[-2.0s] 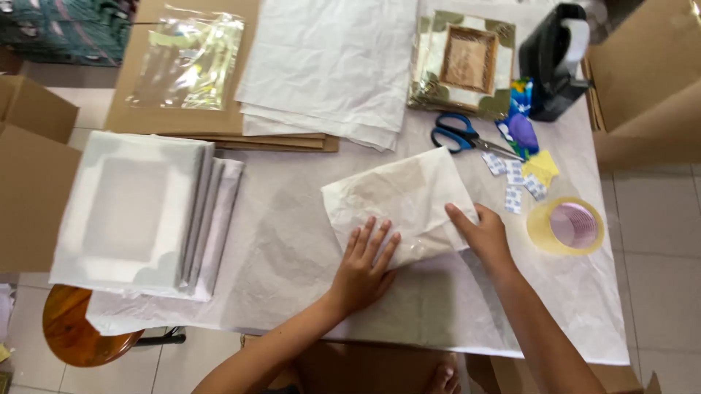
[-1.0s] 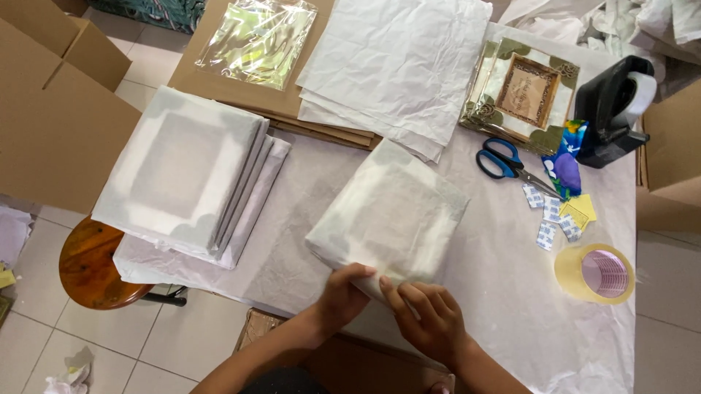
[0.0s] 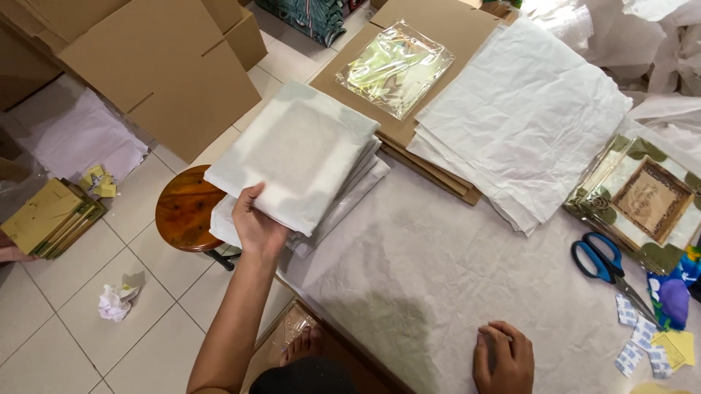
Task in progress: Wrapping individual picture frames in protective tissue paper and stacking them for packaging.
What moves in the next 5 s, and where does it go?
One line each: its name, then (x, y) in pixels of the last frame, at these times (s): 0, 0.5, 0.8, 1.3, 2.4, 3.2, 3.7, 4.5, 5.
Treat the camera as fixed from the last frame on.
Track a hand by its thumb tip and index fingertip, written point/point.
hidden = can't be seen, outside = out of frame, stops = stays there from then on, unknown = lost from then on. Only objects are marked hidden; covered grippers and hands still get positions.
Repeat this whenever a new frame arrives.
white tissue paper sheet: (522, 120) (522, 120) (522, 120) (522, 120) (522, 120) (522, 120) (515, 135) (459, 277) (464, 294)
left hand: (262, 186)/(264, 171) (263, 178)/(257, 171) (253, 184)/(199, 174) (318, 169)/(297, 138) (443, 324)/(460, 287) (419, 350)/(451, 307) (440, 295)/(453, 290) (462, 271)/(487, 244) (464, 286)/(492, 265)
right hand: (481, 337)/(481, 328) (481, 337)/(481, 328) (480, 336)/(482, 328) (481, 336)/(481, 329) (499, 292)/(501, 274) (509, 234)/(526, 213) (500, 269)/(506, 248) outside (482, 322)/(494, 292)

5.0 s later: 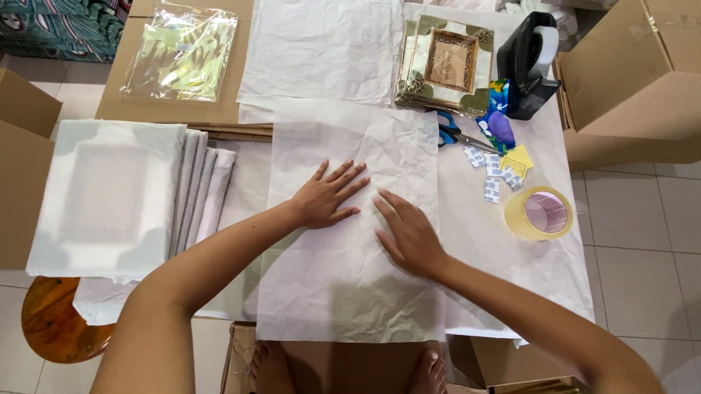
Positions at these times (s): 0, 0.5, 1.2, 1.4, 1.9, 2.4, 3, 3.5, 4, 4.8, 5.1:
white tissue paper sheet: (354, 217) (355, 216) (369, 208) stops
ornate picture frame in clear plastic: (451, 61) (451, 61) (451, 61) (451, 61) (451, 61) (450, 65) (527, 32) (420, 126) (392, 153) (370, 198) (371, 201)
left hand: (358, 210)/(370, 180) (359, 209)/(372, 177) (350, 209)/(361, 176) (349, 208)/(361, 176) (349, 209)/(360, 175) (349, 207)/(360, 173) (349, 205)/(360, 173) (324, 114)/(340, 123) (338, 147)/(336, 145) (316, 196)/(309, 188) (316, 200)/(311, 192)
right hand: (378, 230)/(373, 200) (368, 211)/(377, 178) (398, 202)/(404, 174) (414, 184)/(424, 160) (439, 117)/(451, 84) (443, 108)/(438, 88) (557, 61)/(576, 52) (486, 126)/(483, 126) (451, 146)/(450, 145) (426, 197)/(432, 193) (426, 200)/(433, 196)

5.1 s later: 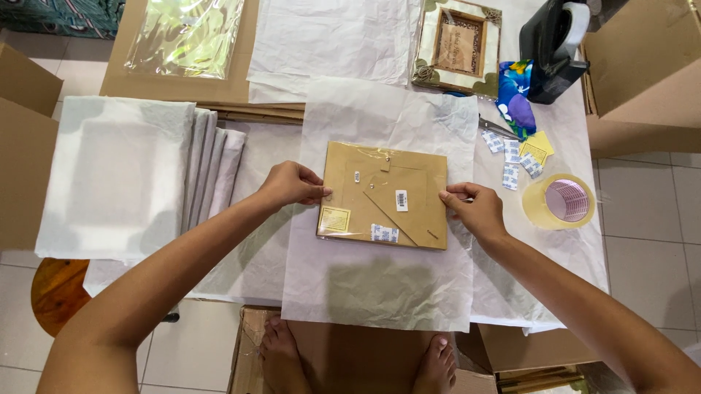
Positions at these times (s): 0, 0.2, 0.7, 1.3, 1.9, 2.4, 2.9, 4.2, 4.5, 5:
white tissue paper sheet: (384, 200) (384, 200) (384, 200) (384, 200) (385, 204) (385, 190) (383, 182) stops
ornate picture frame in clear plastic: (384, 195) (382, 197) (382, 198) (381, 199) (381, 200) (380, 183) (381, 178) stops
left hand: (327, 193)/(321, 185) (327, 197)/(320, 188) (324, 198)/(319, 191) (325, 198)/(315, 184) (315, 163)/(310, 146) (317, 141)/(311, 124) (315, 133)/(311, 118) (349, 154)/(349, 121) (382, 148)/(383, 119) (394, 146)/(392, 123)
right hand: (440, 194)/(447, 190) (440, 198)/(446, 192) (439, 197)/(444, 191) (438, 201)/(450, 189) (437, 201)/(453, 169) (434, 184)/(452, 149) (438, 182)/(459, 143) (381, 216)/(387, 169) (365, 223)/(360, 186) (366, 225)/(360, 191)

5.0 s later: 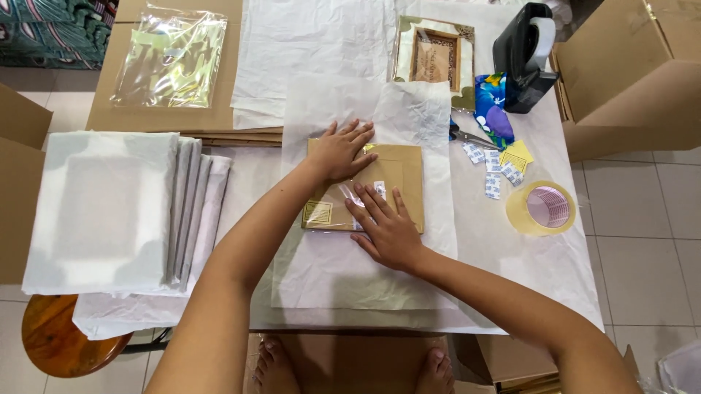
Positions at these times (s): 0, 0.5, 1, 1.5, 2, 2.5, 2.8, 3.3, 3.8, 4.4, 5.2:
white tissue paper sheet: (366, 192) (366, 192) (366, 192) (358, 193) (354, 192) stops
left hand: (376, 156)/(373, 134) (374, 158)/(373, 132) (413, 193)/(427, 169) (411, 197)/(425, 174) (421, 150)/(412, 151) (413, 149)/(407, 148) (410, 149)/(405, 147) (409, 151)/(417, 129) (409, 150)/(412, 140) (414, 134)/(419, 104) (418, 118)/(418, 90)
right hand: (352, 235)/(344, 202) (363, 227)/(358, 192) (439, 232)/(457, 202) (419, 242)/(414, 210) (412, 247)/(401, 227) (419, 270)/(400, 244) (412, 289)/(395, 275) (403, 302)/(395, 290) (400, 238)/(402, 209) (395, 242)/(399, 210) (403, 243)/(401, 217)

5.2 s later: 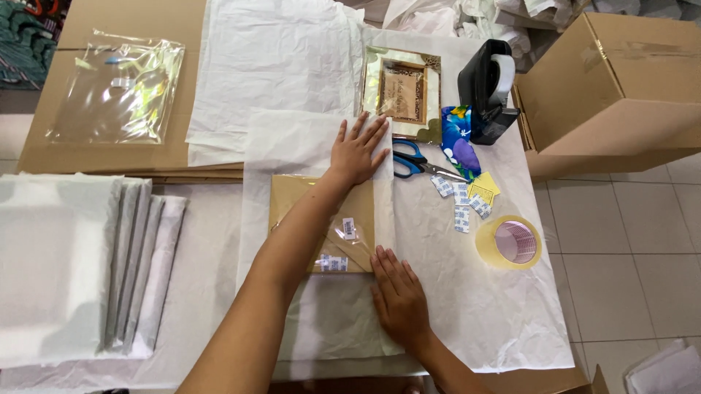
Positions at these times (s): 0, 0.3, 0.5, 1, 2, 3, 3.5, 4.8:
left hand: (388, 150)/(388, 121) (341, 144)/(339, 107) (274, 170)/(258, 149) (264, 219)/(254, 229) (269, 198)/(260, 173) (277, 148)/(259, 144) (269, 134)/(258, 132) (266, 228)/(271, 228)

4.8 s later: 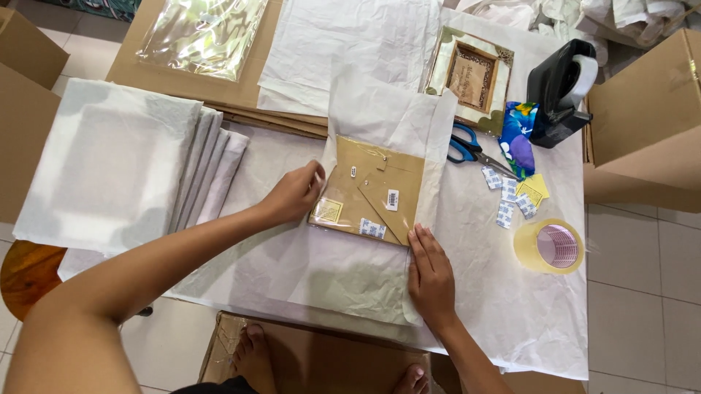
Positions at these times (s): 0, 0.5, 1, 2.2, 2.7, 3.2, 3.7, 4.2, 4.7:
left hand: (316, 181)/(320, 181) (315, 195)/(324, 190) (317, 215)/(329, 194) (309, 285)/(321, 222) (318, 216)/(326, 216) (334, 198)/(329, 187) (302, 225)/(309, 223) (302, 264)/(311, 239) (311, 241)/(306, 237)
right hand: (418, 258)/(411, 233) (419, 254)/(423, 228) (416, 254)/(416, 229) (414, 255)/(416, 229) (415, 255)/(416, 229) (415, 256)/(417, 230) (434, 260)/(420, 240) (429, 279)/(416, 264) (432, 264)/(422, 260)

